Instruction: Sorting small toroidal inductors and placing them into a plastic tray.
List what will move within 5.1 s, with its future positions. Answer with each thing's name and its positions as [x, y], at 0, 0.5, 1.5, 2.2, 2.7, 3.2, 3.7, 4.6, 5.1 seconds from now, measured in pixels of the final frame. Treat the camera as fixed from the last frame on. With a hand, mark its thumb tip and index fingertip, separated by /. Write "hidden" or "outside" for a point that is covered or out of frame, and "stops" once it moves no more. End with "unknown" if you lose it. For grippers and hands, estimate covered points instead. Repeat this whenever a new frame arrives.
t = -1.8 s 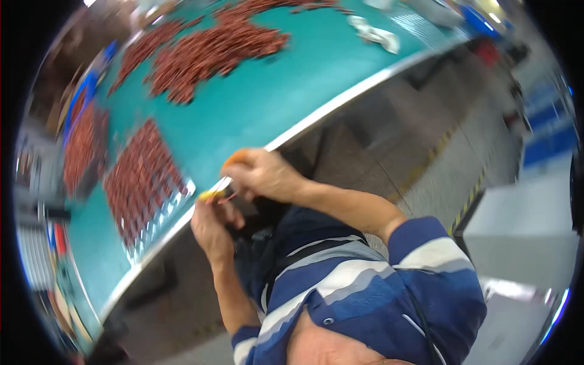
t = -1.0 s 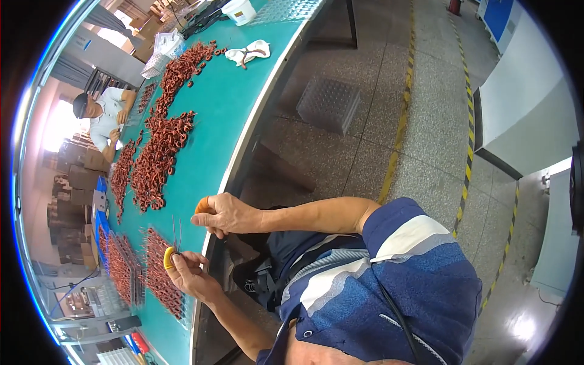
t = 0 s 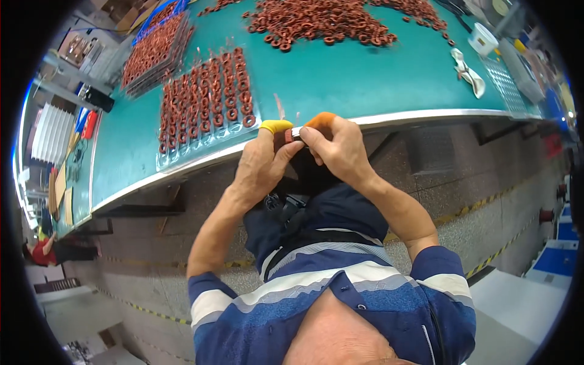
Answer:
copper-wound toroidal inductor: [290, 136] [274, 131] [208, 143] [239, 125] [232, 128] stops
copper-wound toroidal inductor: hidden hidden hidden hidden [335, 60] [338, 79] [293, 120] [299, 136] [294, 130]
left hand: [299, 145]/[289, 130] [275, 129]/[284, 116] [210, 140]/[213, 130] [240, 121]/[234, 117] [220, 135]/[216, 129] [276, 133]/[275, 125] [281, 115]/[293, 113] [313, 142]/[302, 124] [305, 130]/[300, 120]
right hand: [306, 130]/[307, 135] [287, 124]/[292, 127] [306, 49]/[311, 34] [324, 41]/[327, 36] [339, 57]/[338, 52] [334, 71]/[333, 62] [302, 100]/[302, 78] [308, 120]/[309, 121] [307, 130]/[312, 125]

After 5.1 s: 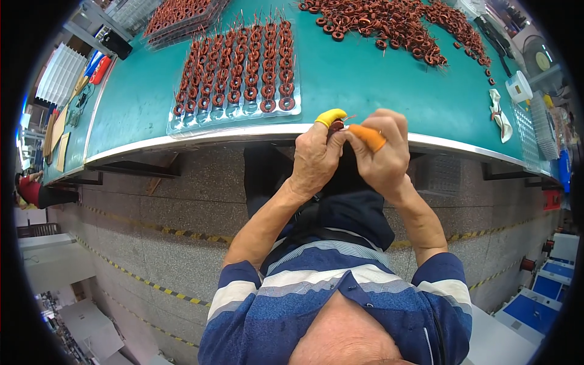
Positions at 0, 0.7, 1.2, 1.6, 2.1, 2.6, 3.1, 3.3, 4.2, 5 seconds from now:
copper-wound toroidal inductor: [336, 126] [324, 122] [326, 128] [329, 134] [326, 134] [321, 131] [311, 136] [315, 143] [312, 145] [324, 152]
left hand: [346, 129]/[342, 117] [335, 126]/[335, 115] [334, 132]/[337, 117] [337, 135]/[337, 128] [333, 137]/[334, 126] [329, 135]/[330, 119] [316, 137]/[325, 132] [315, 138]/[327, 139] [321, 144]/[327, 141] [328, 166]/[324, 146]
right hand: [350, 131]/[358, 127] [362, 120]/[357, 112] [356, 126]/[347, 123] [352, 126]/[353, 120] [352, 124]/[351, 128] [348, 130]/[335, 128] [343, 134]/[342, 119] [340, 135]/[341, 127] [341, 132]/[339, 126] [341, 144]/[339, 150]

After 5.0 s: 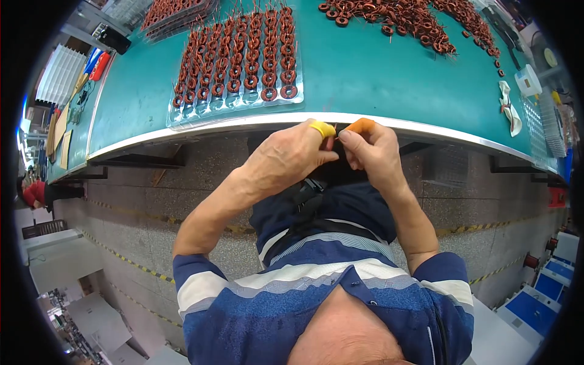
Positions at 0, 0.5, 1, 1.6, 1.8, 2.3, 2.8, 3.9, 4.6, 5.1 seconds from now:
copper-wound toroidal inductor: [327, 141] [331, 133] [290, 120] [252, 97] stops
copper-wound toroidal inductor: hidden hidden hidden hidden [377, 27] [375, 56] [326, 120] [321, 125] [310, 119] [316, 123]
left hand: [331, 157]/[326, 135] [334, 130]/[341, 117] [301, 118]/[304, 109] [253, 92]/[246, 87] [248, 94]/[242, 88] [261, 116]/[265, 110] [336, 127]/[329, 106] [332, 128]/[332, 111] [318, 120]/[321, 107] [322, 126]/[325, 109]
right hand: [344, 133]/[343, 140] [351, 119]/[346, 118] [369, 96]/[370, 84] [370, 28]/[374, 20] [373, 31]/[373, 22] [379, 60]/[376, 55] [344, 104]/[335, 99] [349, 116]/[347, 113] [345, 112]/[340, 109] [342, 128]/[332, 124]

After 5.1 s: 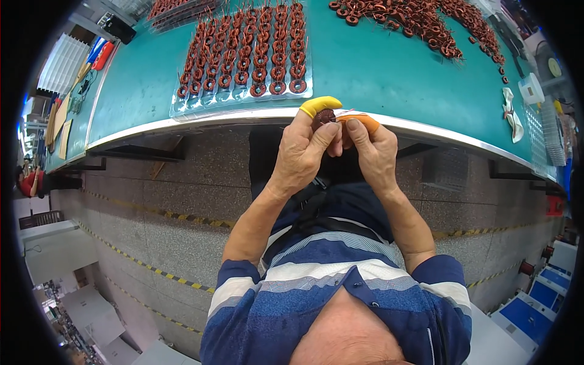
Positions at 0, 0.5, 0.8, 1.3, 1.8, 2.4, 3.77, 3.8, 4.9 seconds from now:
copper-wound toroidal inductor: [325, 119] [323, 119] [327, 129] [327, 129] [322, 129] [323, 127] [323, 142] [325, 141] [320, 145]
left hand: [332, 122]/[335, 106] [328, 122]/[334, 115] [326, 124]/[334, 123] [333, 132]/[337, 122] [326, 129]/[334, 125] [323, 123]/[334, 121] [333, 153]/[327, 130] [334, 151]/[331, 132] [321, 139]/[328, 133]
right hand: [351, 125]/[340, 121] [361, 115]/[354, 109] [353, 122]/[347, 125] [352, 122]/[353, 119] [344, 132]/[347, 111] [353, 131]/[349, 122] [346, 139]/[342, 147] [349, 136]/[345, 145] [349, 136]/[342, 125]

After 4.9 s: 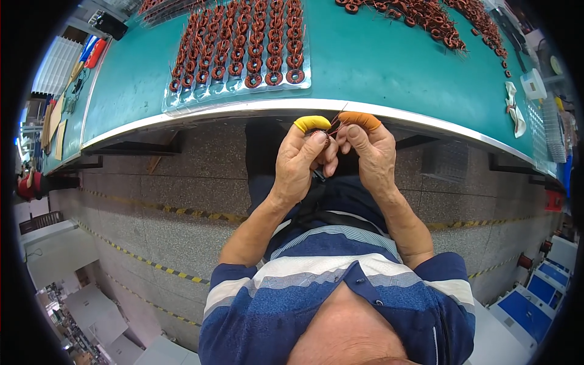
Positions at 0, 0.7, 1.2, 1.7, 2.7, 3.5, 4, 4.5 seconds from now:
copper-wound toroidal inductor: [319, 138] [225, 170] [219, 173] [208, 176] [209, 163] [233, 85] [236, 92] [231, 96]
left hand: [320, 132]/[327, 125] [221, 169]/[224, 160] [213, 172]/[217, 162] [201, 176]/[204, 167] [204, 164]/[205, 152] [231, 82]/[225, 79] [232, 89]/[228, 84] [225, 92]/[223, 87]
right hand: [349, 128]/[342, 117] [296, 156]/[302, 150] [295, 164]/[297, 162] [304, 171]/[301, 172] [301, 158]/[303, 141] [313, 161]/[309, 158] [363, 128]/[360, 116] [450, 48]/[461, 41]

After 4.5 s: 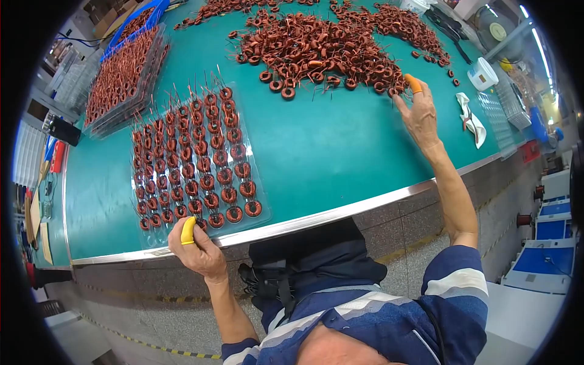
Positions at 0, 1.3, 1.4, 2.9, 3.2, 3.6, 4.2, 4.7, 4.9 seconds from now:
copper-wound toroidal inductor: [394, 92] [295, 196] [291, 196] [315, 218] [302, 213] [298, 215] [269, 214] [290, 215] [285, 214]
left hand: [194, 226]/[190, 220] [302, 224]/[290, 194] [295, 223]/[289, 194] [323, 245]/[317, 229] [312, 236]/[303, 221] [307, 242]/[306, 224] [280, 239]/[272, 211] [302, 241]/[292, 214] [299, 239]/[290, 212]
right hand: [396, 95]/[406, 81] [300, 224]/[302, 208] [302, 226]/[303, 210] [318, 214]/[316, 200] [321, 215]/[325, 208] [339, 207]/[330, 215] [337, 220]/[326, 202] [319, 213]/[312, 210] [330, 215]/[318, 219]

